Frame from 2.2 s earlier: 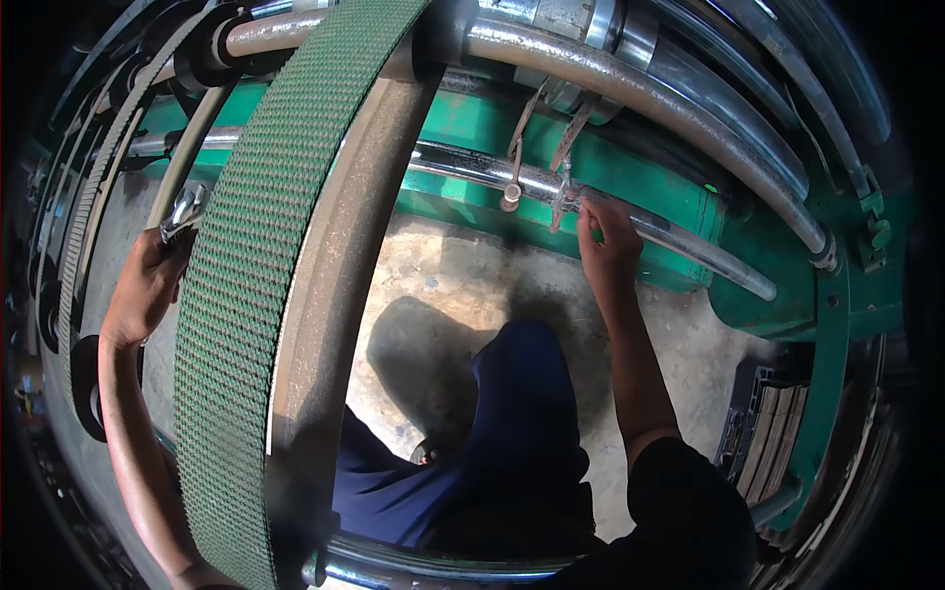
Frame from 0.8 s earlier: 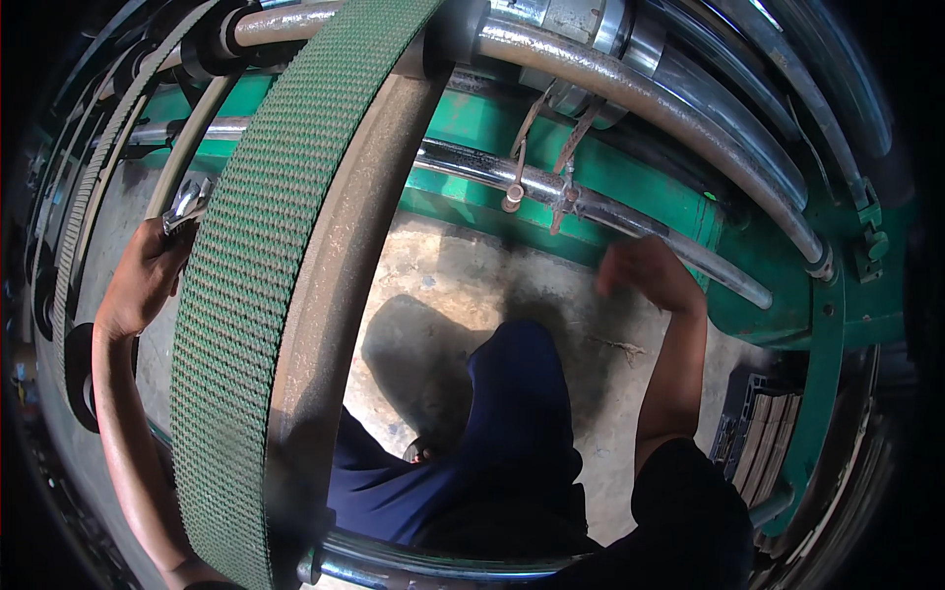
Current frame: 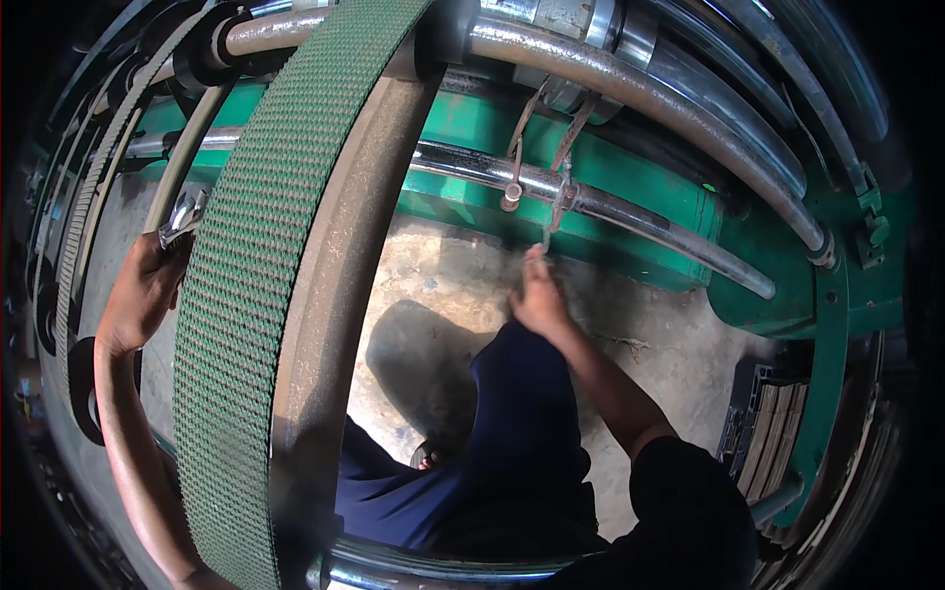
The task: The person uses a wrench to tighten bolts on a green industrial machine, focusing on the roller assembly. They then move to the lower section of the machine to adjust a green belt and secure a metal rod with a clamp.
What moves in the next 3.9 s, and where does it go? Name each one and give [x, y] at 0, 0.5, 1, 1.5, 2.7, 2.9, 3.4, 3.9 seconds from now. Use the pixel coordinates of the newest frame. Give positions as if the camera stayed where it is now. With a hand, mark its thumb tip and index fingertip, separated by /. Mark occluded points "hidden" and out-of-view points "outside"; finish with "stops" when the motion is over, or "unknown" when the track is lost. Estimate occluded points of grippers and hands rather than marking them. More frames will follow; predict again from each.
thin grey plastic string: [551, 229] [553, 196] [553, 196] [553, 194] [554, 207] [551, 219] [521, 252] [553, 206]
right hand: [515, 287]/[531, 252] [595, 240]/[598, 242] [582, 200]/[582, 186] [575, 194]/[572, 178] [519, 243]/[508, 234] [512, 269]/[495, 258] [476, 342]/[471, 341] [535, 215]/[553, 212]

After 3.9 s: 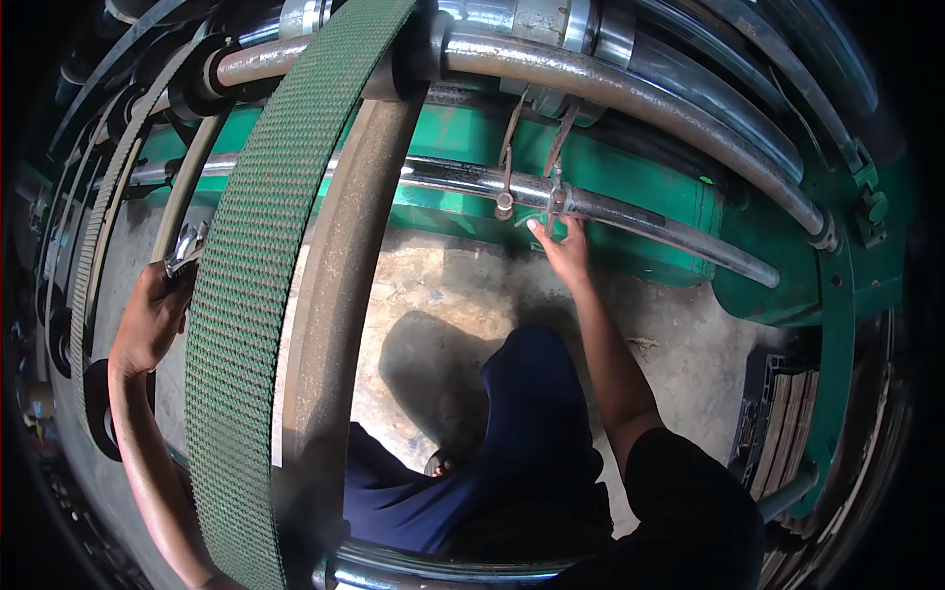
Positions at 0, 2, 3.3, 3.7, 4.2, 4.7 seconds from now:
bunch of metal wrenches: [182, 257] [172, 271] [171, 263] [168, 269] [166, 274] [187, 259]
thin grey plastic string: [552, 211] [546, 225] [546, 197] [535, 201] [582, 224] [555, 235]
left hand: [189, 273]/[193, 287] [179, 283]/[181, 299] [170, 291]/[175, 281] [173, 297]/[180, 280] [168, 301]/[172, 286] [189, 294]/[196, 284]
right hand: [533, 222]/[551, 217] [500, 278]/[494, 275] [584, 169]/[578, 186] [571, 184]/[576, 190] [604, 246]/[605, 254] [572, 389]/[567, 387]

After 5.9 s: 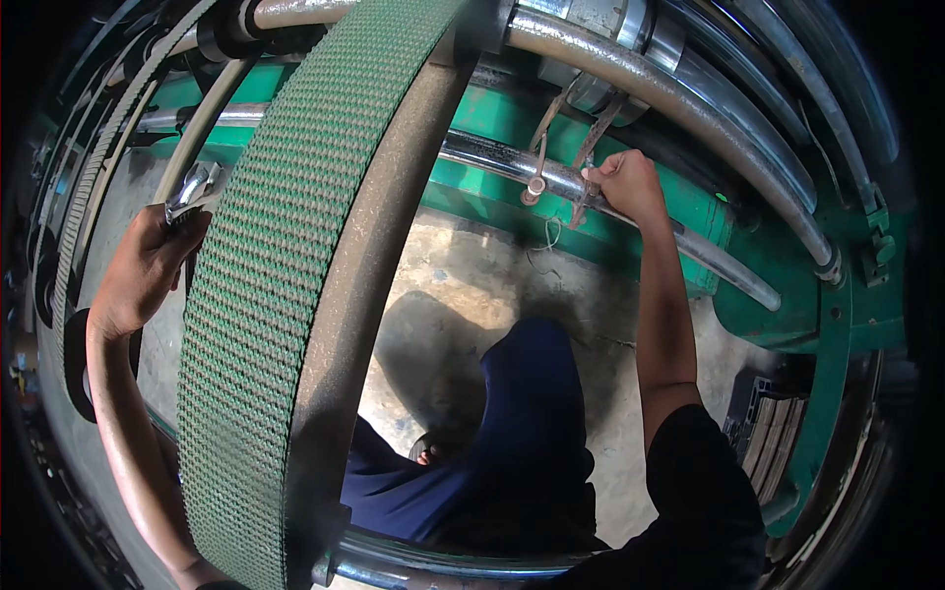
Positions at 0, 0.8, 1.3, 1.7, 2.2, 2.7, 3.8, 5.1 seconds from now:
bunch of metal wrenches: [185, 201] [186, 200] [185, 198] [182, 202] [186, 204] [167, 228] [207, 196] [186, 213]
thin grey plastic string: [582, 195] [596, 197] [619, 173] [698, 195] [584, 245] [557, 198] [572, 246] [582, 187]
left hand: [199, 218]/[189, 242] [197, 220]/[185, 235] [200, 216]/[189, 241] [198, 217]/[189, 247] [199, 223]/[188, 256] [188, 235]/[188, 250] [210, 217]/[209, 229] [202, 225]/[192, 258]
right hand: [587, 174]/[604, 183] [613, 204]/[612, 210] [710, 217]/[667, 181] [796, 251]/[837, 205] [595, 366]/[595, 367] [593, 248]/[607, 233] [599, 418]/[597, 413] [583, 177]/[602, 189]

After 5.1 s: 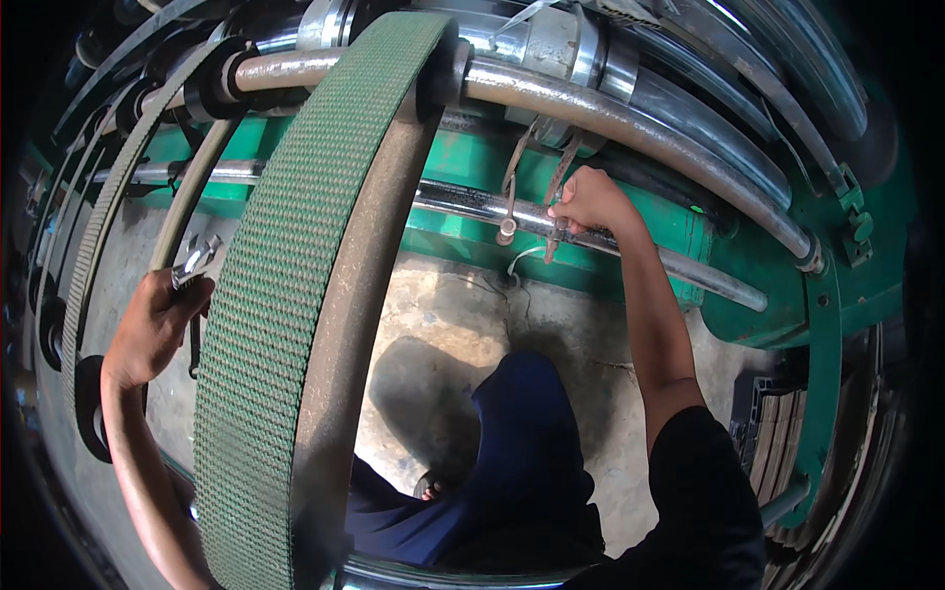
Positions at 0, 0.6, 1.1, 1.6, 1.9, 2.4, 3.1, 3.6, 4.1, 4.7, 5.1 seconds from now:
thin grey plastic string: [555, 221] [561, 213] [570, 203] [619, 191] [712, 327] [651, 227] [558, 230] [721, 237] [681, 219] [507, 347] [493, 348]
right hand: [554, 211]/[574, 221] [584, 199]/[577, 214] [609, 204]/[583, 207] [718, 228]/[656, 168] [756, 435]/[772, 299] [680, 288]/[694, 274] [570, 203]/[579, 211] [875, 343]/[877, 281] [814, 262]/[784, 228] [419, 548]/[388, 520] [415, 489]/[400, 469]

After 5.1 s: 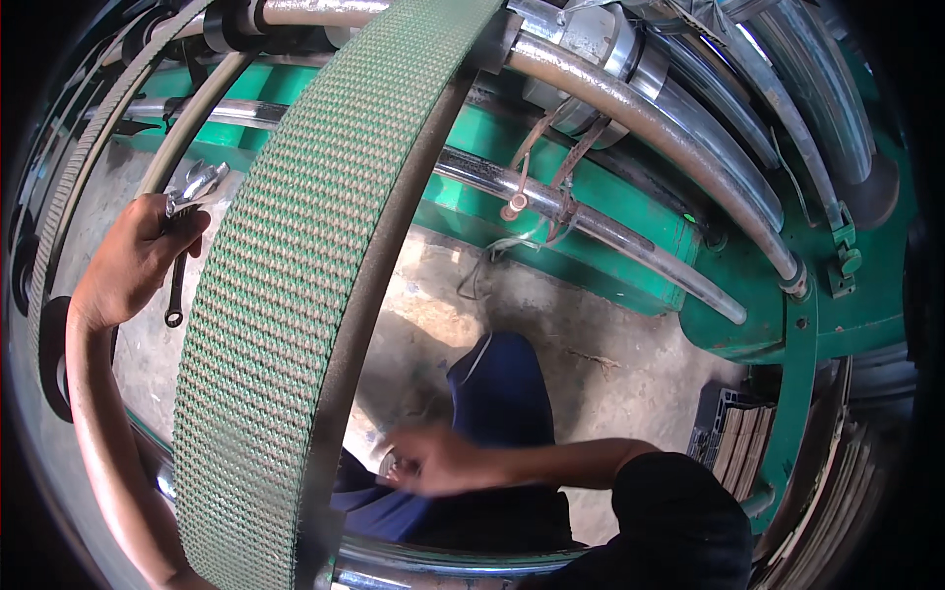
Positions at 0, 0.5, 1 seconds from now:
bunch of metal wrenches: [185, 198] [188, 202] [211, 223]
thin grey plastic string: [484, 324] [542, 246] [769, 154]
left hand: [201, 212]/[182, 251] [202, 216]/[181, 254] [211, 241]/[201, 250]
right hand: [394, 465]/[380, 443] [579, 235]/[578, 234] [899, 246]/[890, 195]

